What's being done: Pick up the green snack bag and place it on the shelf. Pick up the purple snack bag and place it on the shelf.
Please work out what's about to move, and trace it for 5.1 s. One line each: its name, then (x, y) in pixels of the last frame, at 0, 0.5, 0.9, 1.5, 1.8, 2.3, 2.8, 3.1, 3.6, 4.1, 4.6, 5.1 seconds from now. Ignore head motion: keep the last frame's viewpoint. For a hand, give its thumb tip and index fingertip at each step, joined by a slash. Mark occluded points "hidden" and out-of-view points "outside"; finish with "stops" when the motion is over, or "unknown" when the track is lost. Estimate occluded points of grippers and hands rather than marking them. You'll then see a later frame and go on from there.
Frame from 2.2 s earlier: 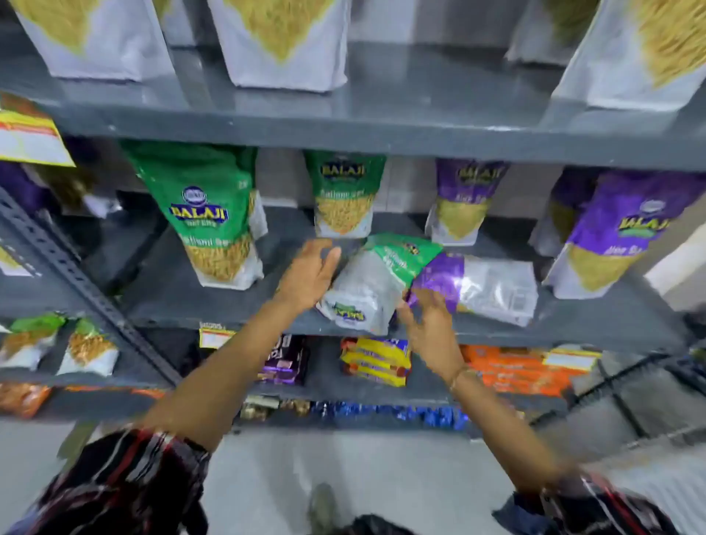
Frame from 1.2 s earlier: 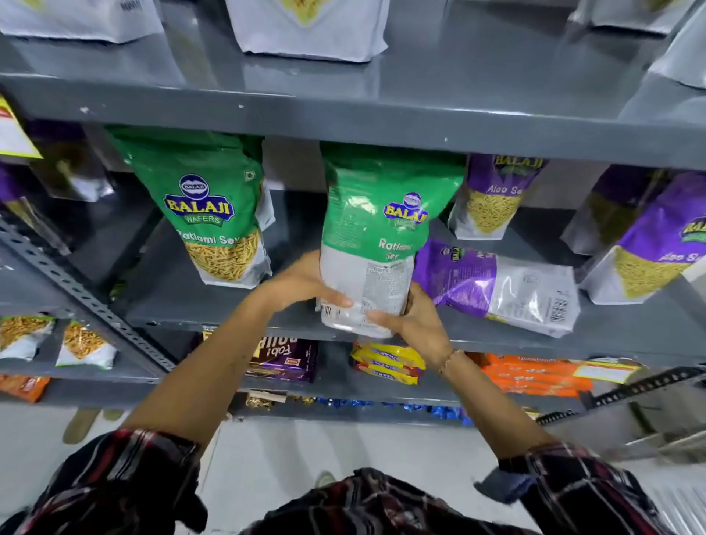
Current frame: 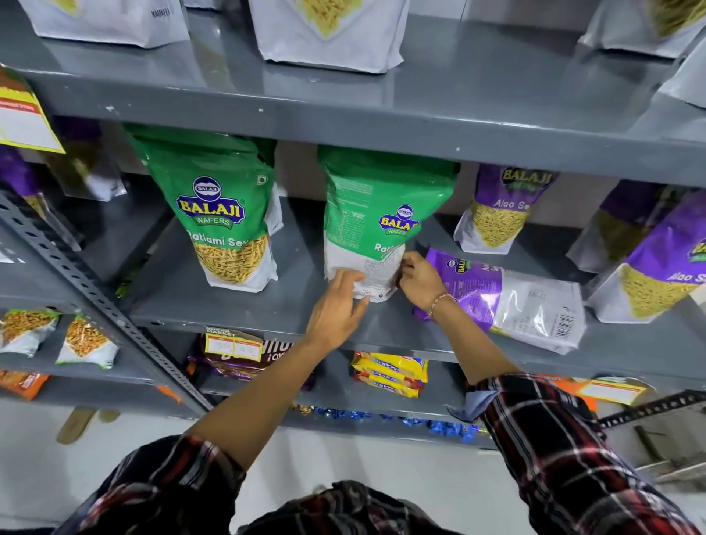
green Balaji snack bag: (375, 224) (369, 231) (371, 236) (368, 227) (368, 226) (358, 230) stops
purple Balaji snack bag: (502, 300) (502, 300) (502, 300) (502, 300) (502, 300) (502, 300) (482, 299) (487, 298) (517, 250) (523, 243) (521, 253) (516, 252)
left hand: (366, 297)/(361, 278) (378, 294)/(344, 271) (351, 290)/(339, 262) (331, 269)/(339, 246) (328, 267)/(339, 250) (310, 274)/(319, 266) (501, 320)/(497, 331) (507, 321)/(496, 317) (508, 271)/(498, 259) (519, 277)/(508, 269) (522, 326)/(500, 288) (497, 308)/(479, 283)
right hand: (403, 286)/(397, 266) (384, 299)/(375, 291) (398, 282)/(407, 261) (383, 283)/(397, 257) (383, 283)/(398, 261) (391, 281)/(406, 260) (537, 267)/(547, 289) (541, 286)/(557, 302) (537, 301)/(544, 268) (526, 304)/(534, 278) (544, 335)/(529, 306) (539, 311)/(545, 295)

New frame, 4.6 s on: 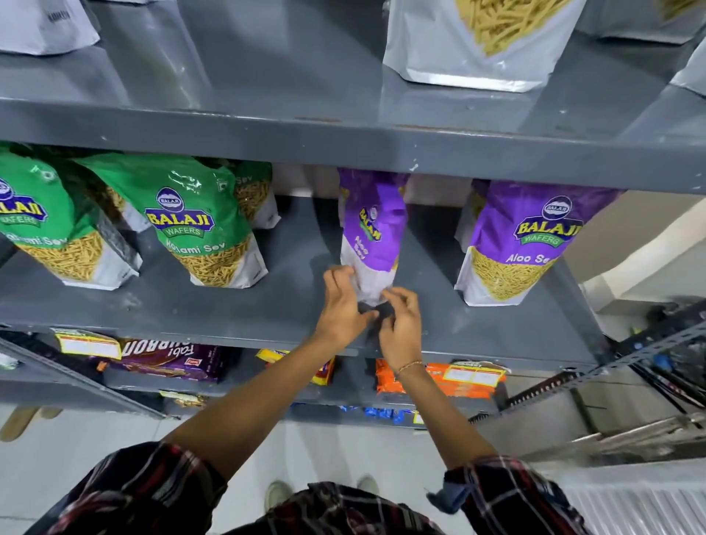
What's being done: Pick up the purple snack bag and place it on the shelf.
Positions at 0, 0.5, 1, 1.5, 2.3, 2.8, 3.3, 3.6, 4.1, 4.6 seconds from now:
purple Balaji snack bag: (373, 239) (372, 237) (372, 235) (374, 235) (375, 270) (368, 273) stops
purple Balaji snack bag: (531, 240) (531, 240) (531, 240) (531, 240) (531, 240) (531, 240) (513, 233) (521, 269) (528, 275) (532, 300)
left hand: (375, 314)/(354, 276) (355, 296)/(341, 272) (332, 269)/(337, 245) (358, 301)/(339, 264) (345, 338)/(335, 302) (458, 379)/(453, 372) (484, 304)/(465, 277) (488, 338)/(473, 304) (493, 344)/(480, 313) (423, 360)/(425, 363)
right hand: (392, 323)/(382, 293) (399, 297)/(409, 280) (388, 294)/(400, 261) (385, 307)/(396, 279) (388, 347)/(399, 314) (532, 307)/(542, 302) (516, 311)/(528, 280) (524, 348)/(535, 317) (531, 358)/(544, 327) (449, 383)/(451, 385)

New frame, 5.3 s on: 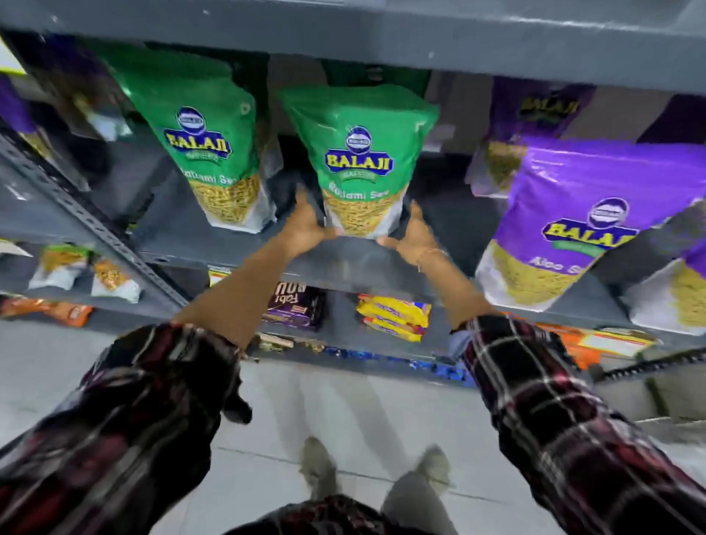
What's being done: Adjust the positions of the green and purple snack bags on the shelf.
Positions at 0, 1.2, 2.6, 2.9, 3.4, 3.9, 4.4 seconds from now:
green Balaji snack bag: (360, 161) (346, 209) (267, 213) (267, 213) (267, 213) (267, 213) (316, 215)
green Balaji snack bag: (204, 143) (204, 143) (192, 178) (175, 178) (188, 179) (185, 177) (189, 182)
left hand: (341, 233)/(307, 193) (329, 271)/(315, 236) (203, 260)/(197, 225) (203, 260)/(197, 226) (206, 258)/(200, 226) (199, 259)/(175, 212) (338, 286)/(324, 228)
right hand: (382, 242)/(410, 206) (375, 279)/(395, 252) (205, 245)/(252, 212) (185, 130)/(207, 103) (106, 123)/(135, 84) (158, 135)/(163, 80) (284, 147)/(298, 133)

